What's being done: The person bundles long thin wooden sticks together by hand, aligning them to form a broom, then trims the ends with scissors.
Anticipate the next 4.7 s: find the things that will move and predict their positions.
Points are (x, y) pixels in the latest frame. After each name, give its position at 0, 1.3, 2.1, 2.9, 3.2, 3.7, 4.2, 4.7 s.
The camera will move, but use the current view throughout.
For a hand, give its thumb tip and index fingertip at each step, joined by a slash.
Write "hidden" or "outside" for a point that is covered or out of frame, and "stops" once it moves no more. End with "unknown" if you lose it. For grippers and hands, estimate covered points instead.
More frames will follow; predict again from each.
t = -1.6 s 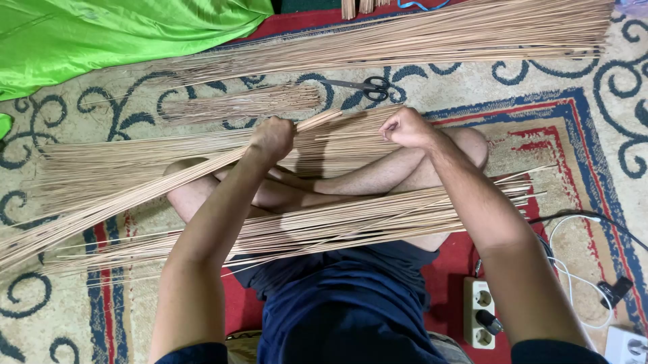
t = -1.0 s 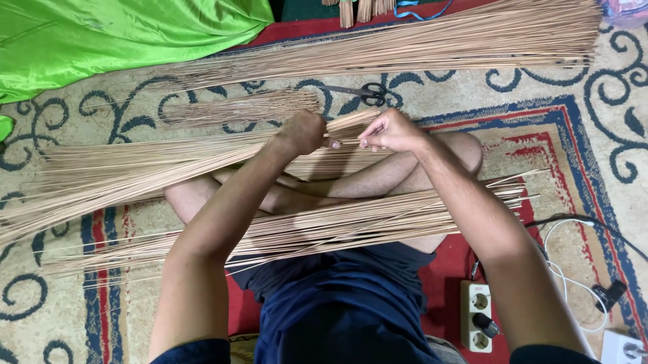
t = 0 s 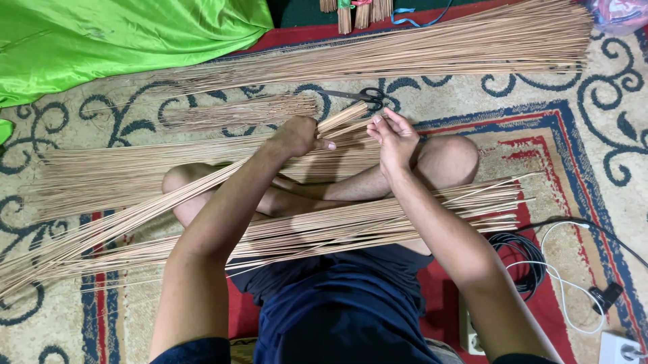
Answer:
bundle of long thin wooden sticks: (192, 188) (194, 183) (193, 171) (189, 163) (191, 179) (188, 153) (191, 173) (190, 153)
left hand: (332, 150)/(311, 145) (332, 154)/(317, 154) (317, 167)/(313, 170) (327, 165)/(318, 158) (330, 162)/(321, 169) (320, 153)/(321, 154) (329, 167)/(326, 173) (319, 154)/(319, 156)
right hand: (376, 117)/(386, 109) (424, 93)/(406, 94) (418, 88)/(373, 93) (356, 159)/(361, 156) (359, 140)/(363, 136) (356, 165)/(368, 170) (361, 148)/(367, 140) (354, 164)/(364, 160)

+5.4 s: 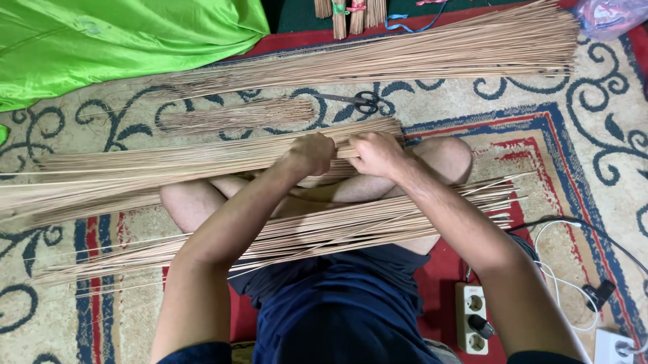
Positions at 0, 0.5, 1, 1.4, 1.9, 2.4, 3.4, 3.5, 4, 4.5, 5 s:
bundle of long thin wooden sticks: (192, 170) (187, 180) (190, 185) (189, 181) (191, 175) (192, 182) (188, 182) (189, 183) (188, 165) (188, 171) (189, 165)
left hand: (326, 168)/(324, 162) (333, 174)/(325, 162) (322, 167)/(318, 167) (317, 171)/(316, 171) (309, 177)/(308, 177) (308, 177)/(308, 178) (311, 169)/(311, 169) (313, 169)/(311, 169) (313, 166)/(313, 165) (323, 169)/(317, 161) (324, 165)/(324, 166)
right hand: (353, 159)/(356, 152) (354, 158)/(361, 154) (348, 155)/(350, 143) (387, 101)/(355, 111) (404, 93)/(369, 102) (406, 92)/(369, 100) (415, 90)/(366, 95) (415, 93)/(366, 95) (344, 177)/(348, 172) (351, 160)/(358, 152) (351, 177)/(360, 170)

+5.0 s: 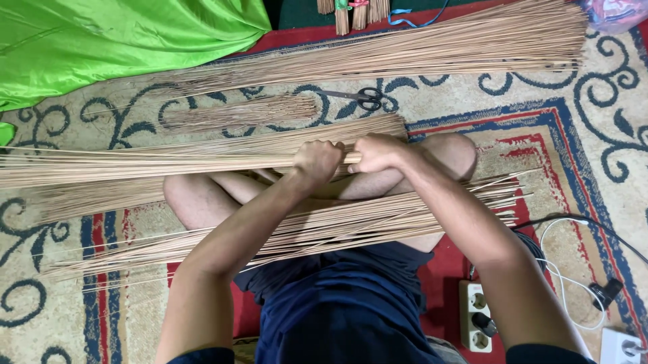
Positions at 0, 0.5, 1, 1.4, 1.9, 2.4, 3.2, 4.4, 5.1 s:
bundle of long thin wooden sticks: (192, 163) (191, 176) (196, 183) (194, 181) (177, 195) (173, 199) (180, 198) (186, 184) (192, 192)
few thin wooden sticks: hidden hidden hidden hidden hidden (220, 142) (217, 143) (201, 170) (202, 183)
left hand: (327, 162)/(328, 163) (325, 166)/(322, 170) (322, 169)/(323, 167) (317, 168)/(317, 167) (276, 170)/(278, 172) (272, 180)/(277, 182) (278, 168)/(280, 171) (304, 154)/(300, 152) (326, 147)/(306, 147)
right hand: (354, 174)/(363, 167) (360, 151)/(363, 146) (405, 93)/(366, 101) (386, 100)/(349, 117) (371, 124)/(369, 121) (358, 128)/(356, 127) (358, 124)/(360, 122) (378, 136)/(374, 134) (381, 120)/(386, 105)

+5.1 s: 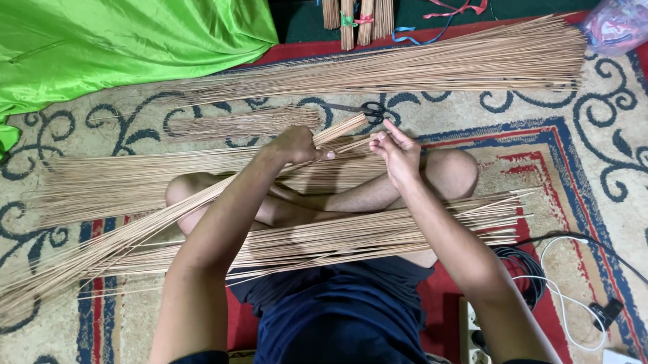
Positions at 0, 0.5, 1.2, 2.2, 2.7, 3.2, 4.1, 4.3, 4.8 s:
bundle of long thin wooden sticks: (192, 201) (197, 197) (199, 196) (199, 182) (199, 165) (201, 173) (202, 182) stops
left hand: (327, 160)/(307, 159) (338, 170)/(315, 163) (337, 161)/(317, 162) (323, 177)/(317, 178) (332, 176)/(325, 164) (318, 175)/(321, 174) (322, 173)/(320, 170) (324, 179)/(321, 176) (330, 177)/(324, 175)
right hand: (382, 135)/(387, 120) (367, 136)/(378, 126) (369, 138)/(378, 128) (365, 132)/(361, 122) (360, 169)/(366, 161) (367, 172)/(374, 162) (367, 166)/(371, 152) (365, 182)/(373, 175) (378, 168)/(381, 153)

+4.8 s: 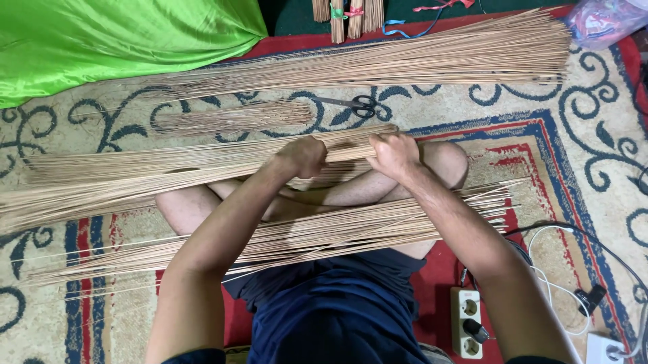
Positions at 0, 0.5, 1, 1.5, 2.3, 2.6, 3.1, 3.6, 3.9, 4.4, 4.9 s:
bundle of long thin wooden sticks: (192, 177) (191, 164) (193, 156) (194, 172) (193, 173) (193, 182) (194, 178) (179, 192) stops
left hand: (324, 172)/(317, 169) (319, 171)/(311, 165) (299, 161)/(300, 161) (338, 167)/(329, 169) (330, 171)/(328, 167) (314, 167)/(315, 167) (319, 167)/(319, 167) (282, 169)/(282, 172) (281, 167)/(281, 173) (282, 170)/(282, 174) (284, 163)/(283, 167)
right hand: (371, 162)/(374, 147) (359, 164)/(362, 157) (363, 172)/(372, 164) (355, 159)/(355, 150) (365, 155)/(364, 146) (434, 96)/(396, 100) (383, 101)/(344, 119) (370, 142)/(367, 139) (363, 137)/(363, 137) stops

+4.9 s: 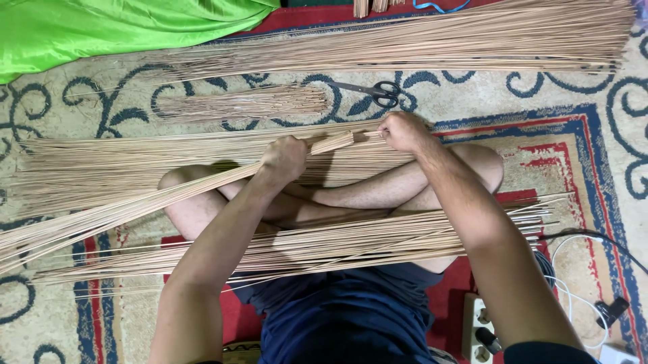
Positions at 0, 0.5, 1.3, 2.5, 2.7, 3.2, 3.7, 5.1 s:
bundle of long thin wooden sticks: (182, 191) (181, 194) (184, 202) (194, 170) (194, 170) (193, 174) (193, 168) (191, 156)
few thin wooden sticks: (213, 145) (206, 150) (205, 171) hidden hidden hidden hidden hidden
left hand: (295, 160)/(293, 164) (309, 142)/(302, 138) (331, 150)/(315, 148) (342, 151)/(323, 133) (340, 152)/(319, 135) (339, 145)/(323, 141) (342, 170)/(333, 167) (333, 162)/(326, 162)
right hand: (382, 132)/(381, 136) (386, 135)/(383, 139) (409, 138)/(405, 128) (388, 118)/(396, 114) (386, 121)/(395, 116) (388, 123)/(396, 117) (448, 95)/(397, 94) (365, 170)/(373, 165)

